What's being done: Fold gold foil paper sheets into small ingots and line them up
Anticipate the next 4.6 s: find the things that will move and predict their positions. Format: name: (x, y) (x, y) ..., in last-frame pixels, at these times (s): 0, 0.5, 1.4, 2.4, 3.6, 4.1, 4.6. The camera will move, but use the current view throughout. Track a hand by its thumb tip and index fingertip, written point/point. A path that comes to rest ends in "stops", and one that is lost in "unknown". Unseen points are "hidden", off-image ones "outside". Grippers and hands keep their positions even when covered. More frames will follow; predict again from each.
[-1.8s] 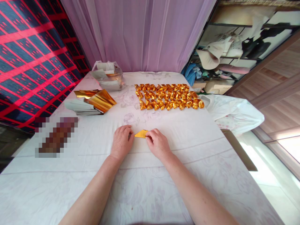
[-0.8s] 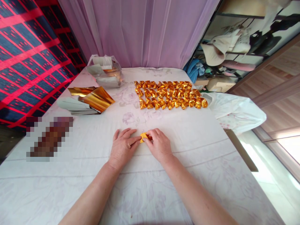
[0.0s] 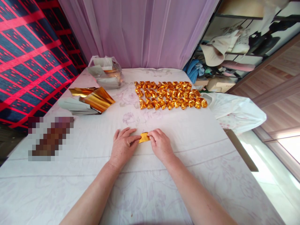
left hand: (137, 139)/(142, 138) (137, 140)/(139, 139) (139, 140)/(139, 138) (138, 137)/(137, 136) (134, 136)/(132, 140) stops
right hand: (152, 136)/(147, 137) (156, 138)/(151, 135) (154, 137)/(151, 136) (154, 136)/(152, 135) (154, 138)/(150, 137) (153, 138)/(152, 138) (151, 138)/(152, 140)

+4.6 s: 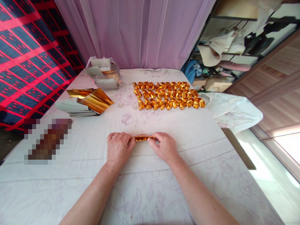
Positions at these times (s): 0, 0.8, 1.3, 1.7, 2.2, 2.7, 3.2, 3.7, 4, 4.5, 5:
left hand: (132, 137)/(131, 143) (135, 139)/(133, 143) (134, 138)/(132, 144) (134, 139)/(133, 145) (135, 141)/(133, 146) (136, 142)/(134, 149) (136, 142)/(134, 149) (136, 142)/(134, 149) (137, 142)/(135, 149) (137, 141)/(135, 148) (136, 140)/(134, 145)
right hand: (150, 139)/(151, 141) (152, 138)/(152, 143) (151, 140)/(153, 147) (152, 139)/(156, 147) (152, 139)/(152, 144) stops

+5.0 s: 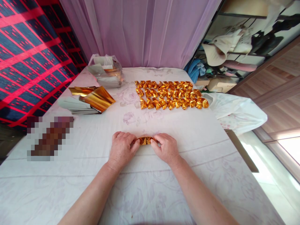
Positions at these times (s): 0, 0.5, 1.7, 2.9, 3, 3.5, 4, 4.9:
folded gold foil ingot: (145, 141) (145, 140) (143, 138) (197, 113) (197, 114) (208, 112) stops
left hand: (137, 140)/(136, 144) (138, 140)/(137, 144) (135, 137)/(135, 140) (134, 135)/(135, 137) stops
right hand: (153, 139)/(155, 146) (153, 139)/(155, 146) (152, 139)/(155, 145) (201, 119)/(200, 122) (202, 119)/(200, 122) (211, 117)/(209, 120) (209, 118)/(207, 120) (206, 122)/(204, 125)

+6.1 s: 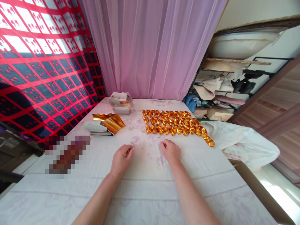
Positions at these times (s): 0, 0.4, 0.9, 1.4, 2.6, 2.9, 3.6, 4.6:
gold foil paper sheet: (114, 123) (114, 123) (116, 122) (138, 129) (141, 156) (143, 157) (145, 148) (152, 160)
left hand: (132, 148)/(134, 150) (110, 119)/(108, 118) (112, 119)/(110, 120) (130, 130)/(130, 131) (135, 150)/(137, 145) (134, 151)/(138, 147) (125, 153)/(134, 143) (147, 164)/(148, 155)
right hand: (163, 142)/(163, 147) (162, 142)/(162, 147) (162, 142)/(162, 147) (162, 142)/(162, 147) (150, 146)/(146, 141) (150, 143)/(146, 137) (155, 145)/(153, 143) (163, 156)/(156, 154)

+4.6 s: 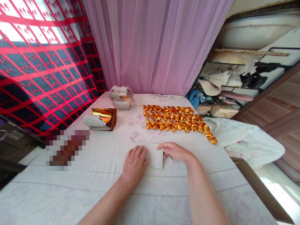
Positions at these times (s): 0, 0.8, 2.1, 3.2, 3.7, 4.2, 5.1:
left hand: (146, 159)/(147, 151) (144, 159)/(148, 159) (149, 161)/(149, 152) (147, 161)/(150, 154) stops
right hand: (162, 152)/(156, 150) (161, 155)/(158, 156) (156, 144)/(154, 143) (153, 147)/(151, 147) (153, 147)/(151, 148) (154, 147)/(152, 148) (155, 154)/(152, 150)

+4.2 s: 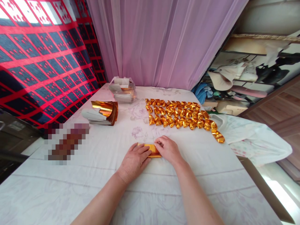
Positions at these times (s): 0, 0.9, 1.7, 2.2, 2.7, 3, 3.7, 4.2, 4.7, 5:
right hand: (157, 144)/(155, 144) (158, 151)/(154, 147) (157, 151)/(156, 145) (156, 151)/(156, 145) (156, 151)/(156, 144) (156, 151)/(156, 144) (161, 146)/(158, 141) (157, 146)/(157, 142) stops

